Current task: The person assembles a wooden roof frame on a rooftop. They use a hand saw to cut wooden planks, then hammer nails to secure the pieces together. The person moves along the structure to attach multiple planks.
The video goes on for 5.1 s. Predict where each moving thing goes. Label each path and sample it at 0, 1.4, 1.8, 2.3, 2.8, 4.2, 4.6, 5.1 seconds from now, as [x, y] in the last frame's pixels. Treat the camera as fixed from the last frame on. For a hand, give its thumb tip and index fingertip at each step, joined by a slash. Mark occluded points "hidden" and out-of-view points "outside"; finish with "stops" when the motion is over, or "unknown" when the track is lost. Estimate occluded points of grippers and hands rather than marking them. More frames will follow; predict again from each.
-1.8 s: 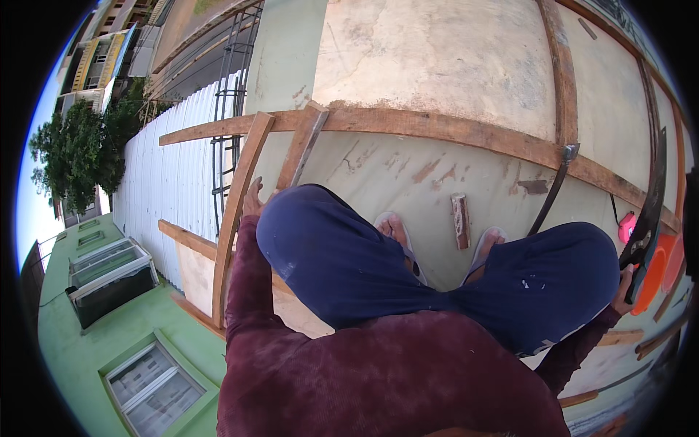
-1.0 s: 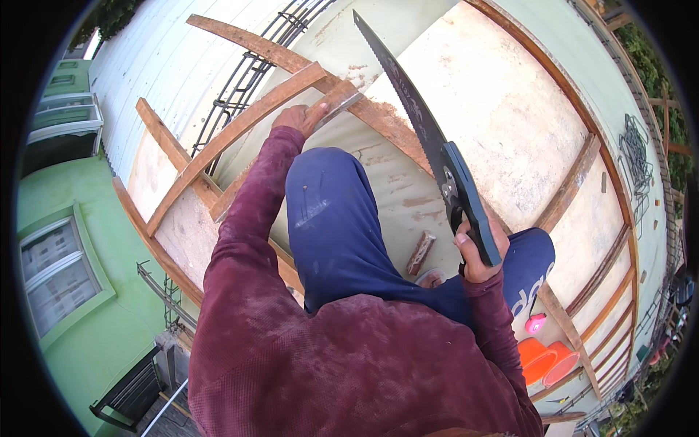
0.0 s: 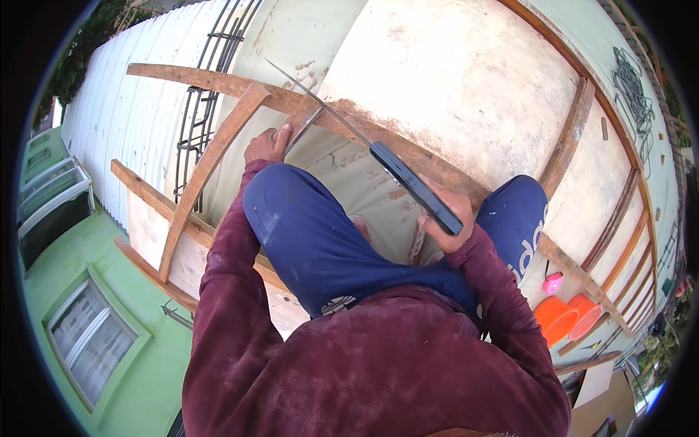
hand saw with dark handle: [374, 147] [351, 132] [365, 138] [413, 129] [591, 288] [548, 276] [516, 287] [516, 287]
metal hatchet: [505, 250] [505, 250] [505, 250] [505, 250] [505, 250] [505, 250] [520, 247] [543, 242]
short wooden plank: [284, 140] [279, 144] [278, 145] [288, 132] [278, 144] [354, 34] [366, 37] [351, 38]
left hand: [287, 125]/[277, 143] [283, 129]/[272, 147] [283, 130]/[273, 147] [287, 127]/[275, 142] [278, 158]/[251, 130] [355, 46]/[333, 21] [371, 64]/[351, 34] [357, 60]/[339, 28]
right hand: [425, 219]/[420, 175] [426, 195]/[405, 162] [437, 203]/[417, 158] [457, 211]/[448, 181] [547, 276]/[577, 257] [495, 290]/[514, 287] [503, 281]/[520, 275] [503, 281]/[516, 275]

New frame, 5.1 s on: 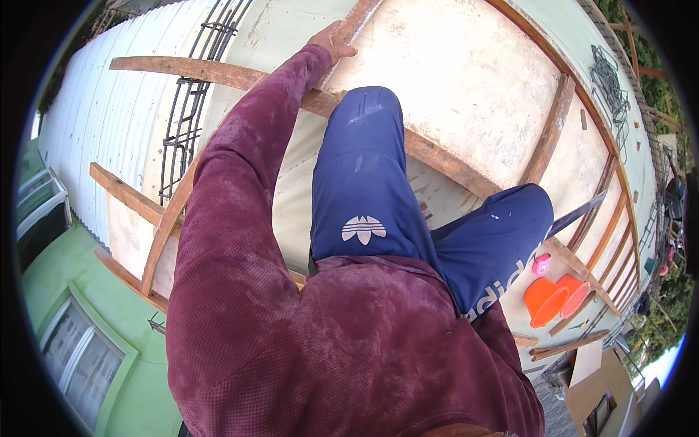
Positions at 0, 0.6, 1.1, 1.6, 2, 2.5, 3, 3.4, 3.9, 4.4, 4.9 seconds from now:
metal hatchet: [540, 246] [565, 212] [543, 191] [461, 112] [368, 75] [297, 136] [293, 137] [307, 100] [385, 74] [481, 120] [494, 157]
short wooden plank: [347, 33] [360, 20] [364, 14] [357, 28] [360, 23] [362, 22] [371, 16] [372, 17] [370, 18] [379, 14] [378, 14]
left hand: [356, 54]/[336, 22] [360, 54]/[333, 34] [364, 51]/[340, 33] [367, 41]/[343, 27] [369, 41]/[345, 29] [367, 41]/[349, 23] [374, 34]/[361, 19] [374, 37]/[361, 19] [373, 43]/[355, 29] [381, 47]/[364, 29] [377, 51]/[353, 41]
right hand: [497, 264]/[509, 257] [535, 239]/[533, 242] [523, 230]/[521, 232] [488, 163]/[496, 160] [430, 97]/[441, 95] [374, 109]/[372, 94] [366, 104]/[368, 90] [374, 97]/[383, 83] [450, 113]/[462, 117] [496, 172]/[487, 184] [495, 197]/[483, 203]

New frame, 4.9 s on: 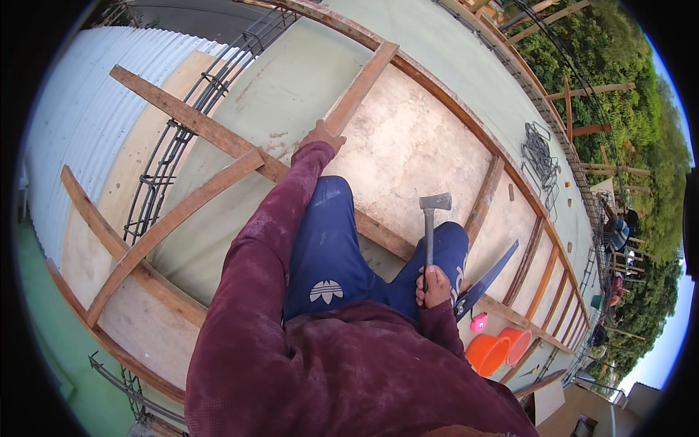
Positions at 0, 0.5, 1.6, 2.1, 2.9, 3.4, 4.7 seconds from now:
hand saw with dark handle: [484, 281] [484, 281] [484, 281] [484, 281] [484, 281] [479, 289] [455, 224]
metal hatchet: [429, 232] [420, 230] [396, 206] [390, 187] [377, 198] stops
short wooden plank: [347, 105] [340, 107] [332, 116] [214, 125] [206, 246] [211, 231] [260, 182]
left hand: [341, 139]/[321, 126] [330, 142]/[313, 127] [336, 139]/[315, 116] [256, 127]/[246, 125] [222, 205]/[224, 201] [242, 197]/[253, 204] [272, 176]/[246, 182]
right hand: [431, 264]/[421, 270] [424, 263]/[416, 271] [416, 241]/[416, 242] [375, 211]/[377, 216] [458, 250]/[461, 245] [430, 309]/[450, 299] [424, 265]/[429, 232]

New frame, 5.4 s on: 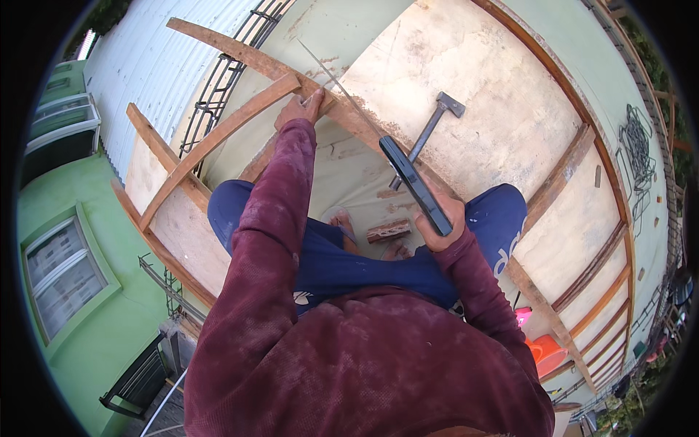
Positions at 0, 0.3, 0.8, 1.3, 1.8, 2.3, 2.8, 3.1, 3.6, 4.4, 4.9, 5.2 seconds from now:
hand saw with dark handle: [384, 144] [383, 153] [376, 160] [379, 166] [368, 150] [365, 138] [370, 141] [360, 131] [372, 136] [371, 133] [359, 117] [374, 133]
short wooden plank: [268, 155] [276, 151] [284, 140] [285, 141] [283, 141] [281, 143] [280, 144] stops
right hand: [422, 215]/[419, 174] [424, 227]/[420, 186] [421, 232]/[418, 193] [428, 244]/[423, 201] [420, 232]/[413, 187] [411, 226]/[405, 174] [416, 226]/[410, 173] [409, 219]/[401, 163] [413, 222]/[406, 167] [415, 220]/[409, 164] [410, 208]/[396, 155] [412, 214]/[405, 162]

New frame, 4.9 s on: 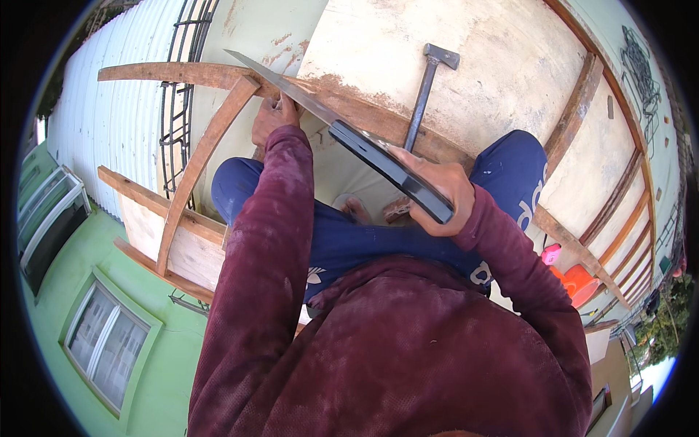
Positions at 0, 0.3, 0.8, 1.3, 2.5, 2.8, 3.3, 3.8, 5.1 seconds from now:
hand saw with dark handle: [340, 130] [366, 150] [343, 129] [329, 111] [318, 109] [366, 142] [338, 119] [326, 115] [351, 125]
left hand: [288, 89]/[275, 105] [287, 91]/[274, 106] [287, 91]/[275, 105] [289, 88]/[276, 103] [272, 94]/[278, 103] [269, 94]/[275, 104] [270, 88]/[274, 102] [275, 91]/[273, 103] [279, 86]/[278, 102]
right hand: [427, 203]/[397, 149] [430, 212]/[410, 160] [422, 204]/[398, 148] [419, 188]/[385, 134] [410, 185]/[375, 132] [440, 211]/[416, 148] [423, 189]/[391, 134] [412, 187]/[380, 132] [428, 189]/[398, 137]

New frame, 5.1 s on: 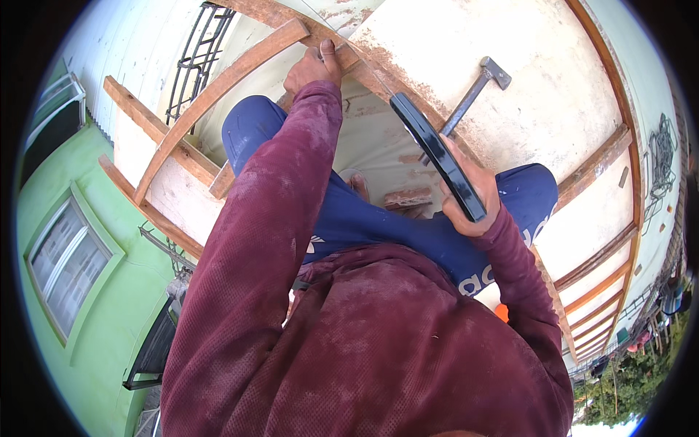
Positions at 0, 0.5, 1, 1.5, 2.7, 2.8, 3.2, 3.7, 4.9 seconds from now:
hand saw with dark handle: [399, 104] [416, 127] [405, 122] [385, 74] [389, 73] [383, 78] [370, 69] [389, 92] [380, 71]
right hand: [452, 192]/[442, 133] [460, 203]/[451, 140] [457, 205]/[453, 141] [442, 175]/[431, 111] [442, 167]/[434, 106] [442, 167]/[430, 109] [427, 161]/[417, 98] [439, 177]/[431, 112] [433, 171]/[422, 107]

